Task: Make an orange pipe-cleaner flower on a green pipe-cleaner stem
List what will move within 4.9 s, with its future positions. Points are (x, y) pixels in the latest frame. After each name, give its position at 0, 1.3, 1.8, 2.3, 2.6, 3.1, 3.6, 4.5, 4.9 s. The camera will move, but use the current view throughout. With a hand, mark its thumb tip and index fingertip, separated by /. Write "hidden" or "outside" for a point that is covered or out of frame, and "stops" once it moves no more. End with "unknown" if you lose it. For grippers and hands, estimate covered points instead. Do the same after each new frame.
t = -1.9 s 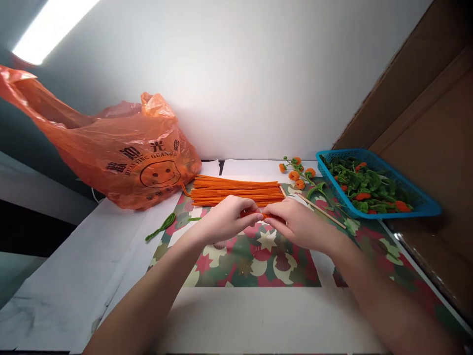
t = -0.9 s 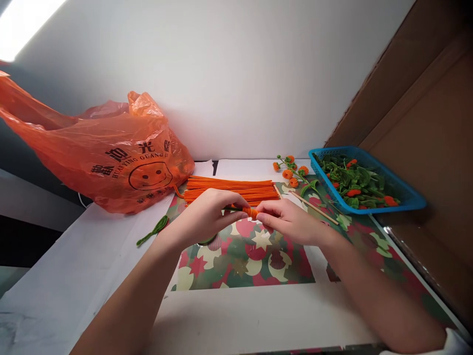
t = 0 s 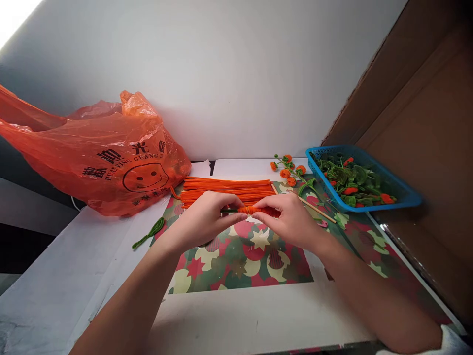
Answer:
green pipe cleaner with orange coil: (248, 210) (250, 205) (255, 212) (252, 211) (261, 210) (251, 212) (252, 214) (247, 205) (250, 203)
left hand: (249, 214)/(241, 218) (237, 205)/(234, 205) (253, 215)/(247, 222) (249, 212)/(238, 223) (252, 209)/(248, 208) (248, 216)/(231, 223) (248, 218)/(232, 228) (238, 209)/(224, 216) (242, 206)/(237, 205)
right hand: (254, 214)/(253, 215) (265, 202)/(272, 221) (260, 212)/(263, 224) (258, 208)/(258, 218) (263, 194)/(260, 222) (255, 218)/(263, 225) (258, 215)/(262, 219) (260, 212)/(261, 209) (260, 201)/(269, 223)

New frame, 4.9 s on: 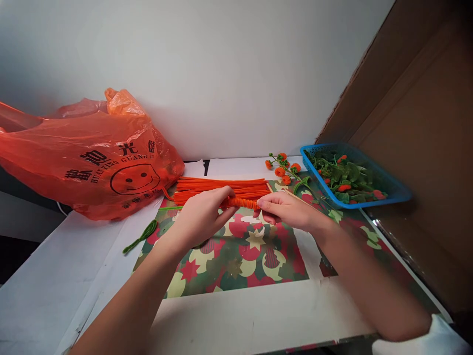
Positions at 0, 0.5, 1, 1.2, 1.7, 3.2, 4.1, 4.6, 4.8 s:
green pipe cleaner with orange coil: (244, 203) (247, 209) (246, 209) (246, 209) (247, 210) (243, 198) (254, 205) (217, 223) (223, 222)
left hand: (236, 206)/(231, 206) (248, 213)/(245, 212) (245, 214)/(245, 211) (243, 212)/(244, 212) (246, 212)/(244, 212) (188, 161)/(200, 167) (248, 199)/(250, 196) (240, 198)/(249, 203) (245, 202)/(250, 209)
right hand: (253, 201)/(264, 223) (251, 207)/(256, 223) (249, 206)/(264, 222) (248, 206)/(264, 222) (249, 209)/(251, 223) (288, 169)/(277, 171) (276, 172)/(269, 171) (263, 182)/(265, 171) (259, 188)/(272, 176)

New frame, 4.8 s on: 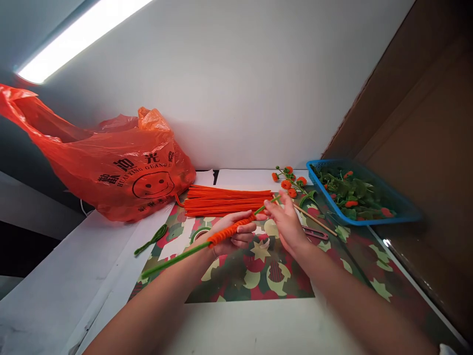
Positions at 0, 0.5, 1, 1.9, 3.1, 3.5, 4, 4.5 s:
green pipe cleaner with orange coil: (231, 230) (239, 205) (243, 206) (233, 198) (242, 204) (241, 209) stops
left hand: (252, 211)/(257, 219) (236, 200)/(248, 200) (228, 192)/(230, 191) (229, 190)/(232, 191) (249, 203)/(245, 196) (254, 210)/(250, 208) (254, 208)/(250, 207) (255, 209)/(251, 211)
right hand: (266, 199)/(278, 188) (277, 191)/(272, 193) (271, 195)/(267, 196) (268, 198)/(263, 198) (260, 199)/(261, 206) (255, 206)/(254, 210) (255, 206)/(254, 211) (262, 203)/(260, 205)

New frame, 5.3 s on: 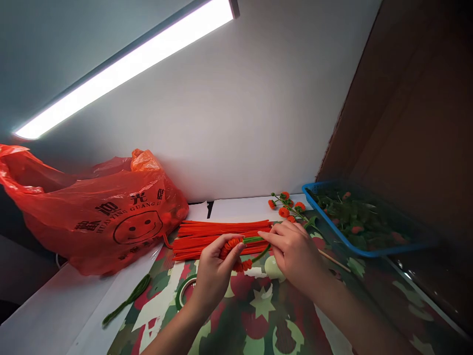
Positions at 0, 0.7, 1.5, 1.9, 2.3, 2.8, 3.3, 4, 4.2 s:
green pipe cleaner with orange coil: (235, 248) (237, 244) (247, 247) (248, 253) (248, 240) (249, 242) (253, 241) stops
left hand: (243, 243)/(242, 240) (248, 247)/(243, 231) (243, 246)/(247, 241) (250, 252)/(254, 242) (246, 243)/(242, 232) (249, 247)/(246, 235) (250, 246)/(245, 240) (252, 251)/(250, 244) (252, 249)/(248, 242)
right hand: (273, 239)/(256, 234) (269, 238)/(259, 231) (275, 235)/(268, 241) (269, 242)/(263, 246) (266, 239)/(267, 235) (265, 241)/(265, 241) (272, 237)/(269, 238) (279, 235)/(271, 240) (281, 235)/(273, 241)

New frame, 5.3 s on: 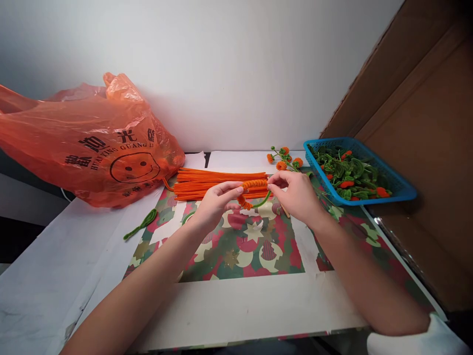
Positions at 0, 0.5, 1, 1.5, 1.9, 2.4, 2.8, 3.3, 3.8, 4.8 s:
green pipe cleaner with orange coil: (250, 187) (249, 186) (249, 189) (243, 181) (245, 180) (243, 181) (242, 186) (255, 170) (240, 201) (238, 201)
left hand: (243, 189)/(243, 186) (245, 190)/(243, 186) (247, 191)/(246, 187) (237, 183)/(236, 177) (234, 184)/(236, 178) (237, 184)/(238, 182) (234, 181)/(233, 190) (218, 169)/(218, 179) (258, 211)/(253, 193) (249, 201)/(235, 216)
right hand: (270, 185)/(267, 187) (275, 181)/(266, 186) (265, 188)/(263, 190) (253, 188)/(261, 181) (258, 182)/(260, 177) (253, 185)/(256, 181) (261, 175)/(257, 180) (285, 159)/(279, 167) (251, 182)/(249, 193) (270, 167)/(271, 177)

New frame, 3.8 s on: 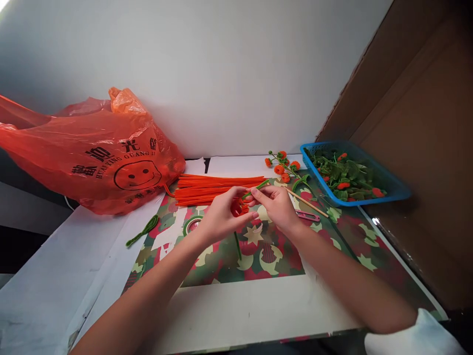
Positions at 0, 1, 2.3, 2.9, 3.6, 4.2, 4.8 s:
green pipe cleaner with orange coil: (239, 205) (237, 205) (248, 199) (247, 206) (250, 204) (249, 209) (251, 203)
left hand: (257, 214)/(252, 197) (248, 204)/(235, 220) (251, 197)/(251, 204) (251, 198)/(250, 212) (251, 203)/(246, 207) (253, 214)/(249, 212) (251, 205)/(250, 209)
right hand: (250, 186)/(248, 197) (268, 171)/(268, 181) (253, 197)/(250, 197) (253, 203)/(246, 205) (254, 202)/(248, 205) (255, 205)/(248, 210) (255, 199)/(250, 204)

